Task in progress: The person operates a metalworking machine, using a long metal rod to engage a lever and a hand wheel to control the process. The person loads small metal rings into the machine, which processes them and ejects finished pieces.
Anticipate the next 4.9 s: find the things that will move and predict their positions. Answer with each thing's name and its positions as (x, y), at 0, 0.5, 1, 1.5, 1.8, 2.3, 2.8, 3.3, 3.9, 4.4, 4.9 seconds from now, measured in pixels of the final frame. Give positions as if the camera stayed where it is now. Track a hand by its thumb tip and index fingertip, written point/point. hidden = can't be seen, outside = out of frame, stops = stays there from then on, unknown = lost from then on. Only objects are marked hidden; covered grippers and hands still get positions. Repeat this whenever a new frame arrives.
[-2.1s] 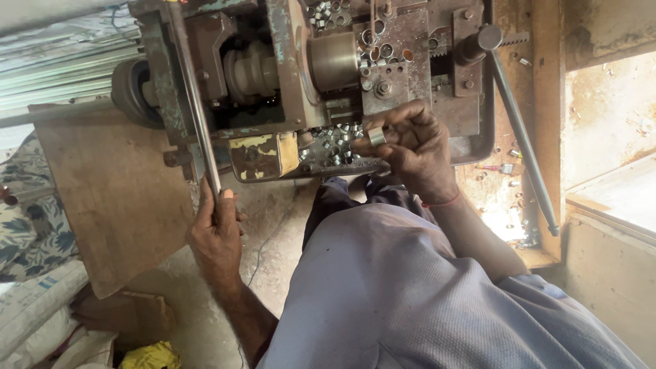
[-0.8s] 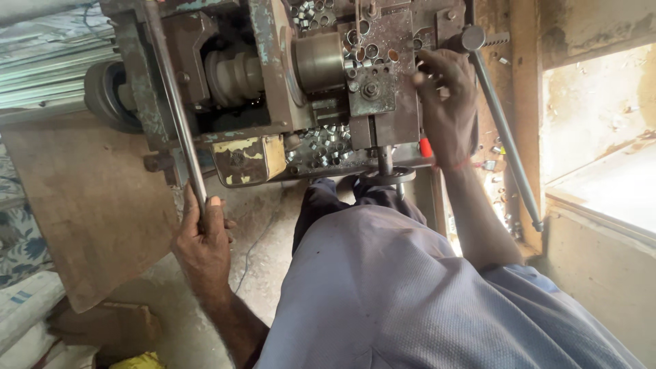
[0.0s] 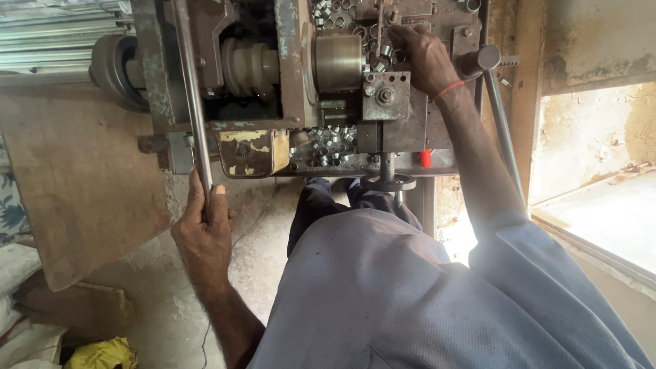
long steel lever rod: (193, 94) (196, 97) (197, 100) (194, 100) (192, 100) (192, 96) (188, 94) (196, 98) (183, 104) (186, 103) (185, 128)
left hand: (221, 190)/(197, 166) (222, 189)/(196, 168) (222, 189)/(195, 165) (220, 190)/(193, 167) (219, 192)/(195, 168) (220, 195)/(197, 174) (218, 198)/(197, 176) (219, 194)/(197, 170) (215, 204)/(186, 175) (212, 220)/(189, 167) (212, 234)/(196, 172)
right hand: (401, 58)/(394, 32) (388, 52)/(380, 33) (395, 37)/(382, 25) (442, 9)/(439, 5) unknown

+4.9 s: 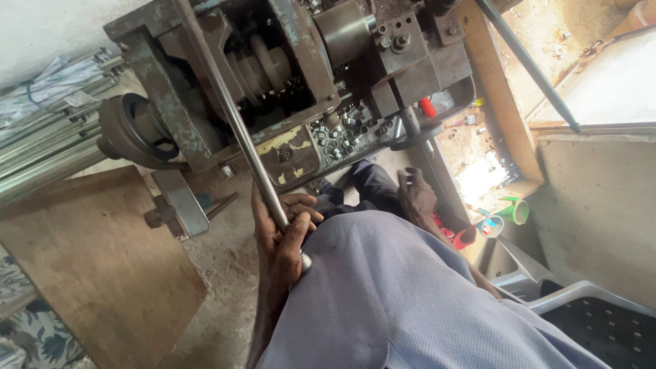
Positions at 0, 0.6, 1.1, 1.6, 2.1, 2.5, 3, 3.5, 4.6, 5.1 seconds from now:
long steel lever rod: (239, 128) (234, 141) (230, 153) (176, 164) (173, 221) (169, 241) (152, 219) (152, 209) (157, 196) (156, 198)
dark metal hand wheel: (416, 136) (416, 136) (415, 143) (410, 148) (409, 151) (414, 143) (412, 142) (410, 142) (408, 125) (410, 131)
left hand: (302, 216)/(260, 169) (299, 238)/(301, 211) (255, 267)/(249, 254) (158, 313)/(166, 293) (154, 362)/(159, 348) (158, 351)/(157, 344) (128, 344)/(122, 339) (121, 330)/(115, 323) (100, 317)/(131, 313) (101, 325)/(135, 319)
right hand: (401, 171)/(409, 169) (418, 187)/(415, 186) (396, 150)/(386, 150) (381, 169)/(377, 160) (380, 173)/(381, 175) (381, 165)/(386, 166) (406, 181)/(401, 181) (403, 179)/(398, 185) (433, 137)/(414, 162) (448, 133)/(429, 164)

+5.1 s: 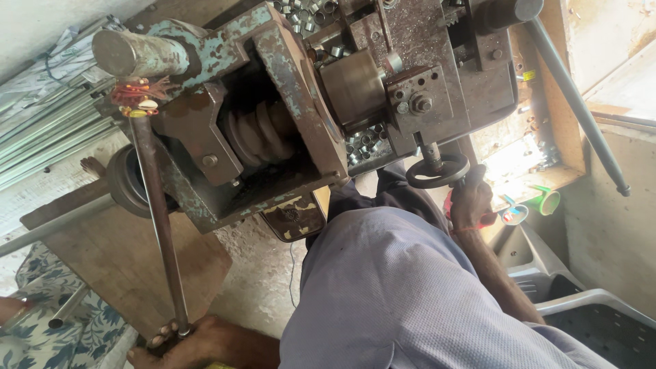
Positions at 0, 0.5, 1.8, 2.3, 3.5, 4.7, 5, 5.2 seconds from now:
left hand: (129, 356)/(156, 347) (128, 355)/(148, 345) (125, 357)/(152, 349) (127, 354)/(151, 344) (151, 345)/(153, 343) (125, 353)/(146, 345) (124, 350)/(150, 344) (121, 351)/(140, 343)
right hand: (484, 166)/(453, 188) (405, 183)/(407, 180) (409, 182)/(408, 181) (478, 166)/(449, 184) (441, 181)/(430, 164) (477, 162)/(452, 186) (428, 182)/(423, 189) (426, 167)/(428, 165)

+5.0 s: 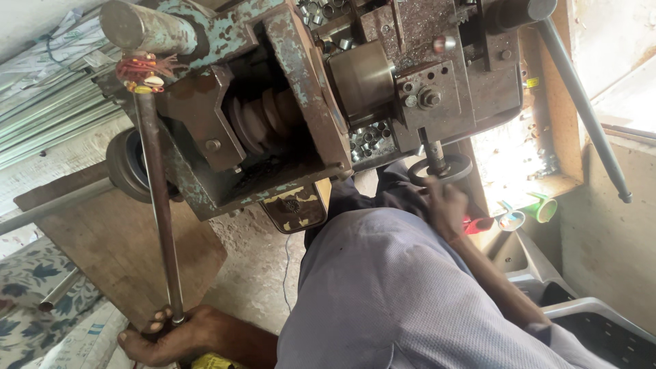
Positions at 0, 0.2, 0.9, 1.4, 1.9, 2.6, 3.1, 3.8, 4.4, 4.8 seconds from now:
left hand: (121, 336)/(147, 331) (118, 337)/(138, 330) (121, 341)/(145, 337) (120, 342)/(146, 337) (120, 341)/(146, 336) (121, 339)/(136, 331) (131, 334)/(154, 331) (123, 336)/(144, 334) (123, 336)/(131, 325) (121, 336)/(128, 326)
right hand: (431, 181)/(425, 187) (429, 165)/(431, 164) (411, 182)/(410, 176) (423, 185)/(420, 184) (474, 166)/(449, 184) (452, 169)/(453, 172) (424, 170)/(430, 171) (454, 174)/(437, 190) (455, 170)/(442, 187) (455, 169)/(451, 175)

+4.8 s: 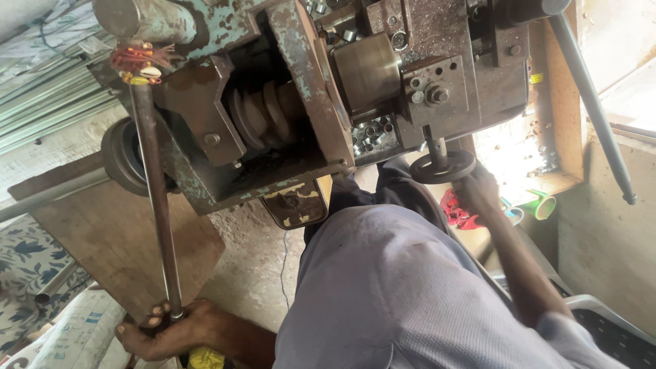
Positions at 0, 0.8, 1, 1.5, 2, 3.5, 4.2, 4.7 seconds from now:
left hand: (121, 330)/(128, 319) (119, 330)/(136, 321) (119, 331)/(140, 325) (121, 330)/(134, 319) (125, 326)/(137, 320) (122, 328)/(143, 325) (125, 326)/(137, 320) (125, 322)/(140, 318)
right hand: (459, 168)/(455, 173) (458, 177)/(454, 171) (417, 182)/(415, 177) (474, 168)/(462, 178) (421, 179)/(427, 180) (469, 169)/(445, 186) (434, 178)/(432, 188) (416, 183)/(418, 175)

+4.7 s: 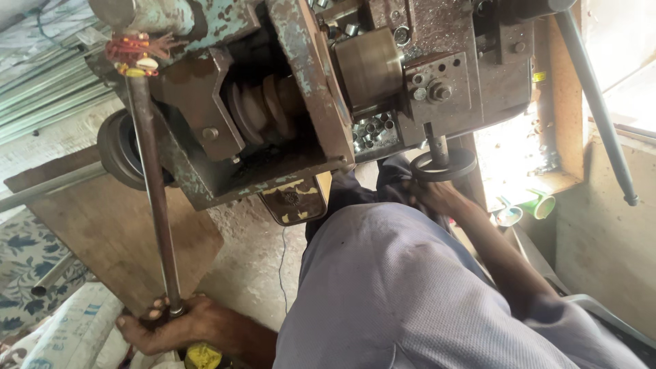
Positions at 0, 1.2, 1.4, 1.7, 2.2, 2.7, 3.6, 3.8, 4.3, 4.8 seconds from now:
left hand: (123, 322)/(138, 317) (118, 328)/(143, 327) stops
right hand: (417, 182)/(419, 173) (481, 165)/(454, 183) (487, 163)/(458, 184) (432, 182)/(429, 184) (412, 182)/(419, 181) (448, 182)/(444, 170) (486, 163)/(456, 182) (475, 163)/(457, 177) (440, 194)/(430, 186) (422, 192)/(420, 185)

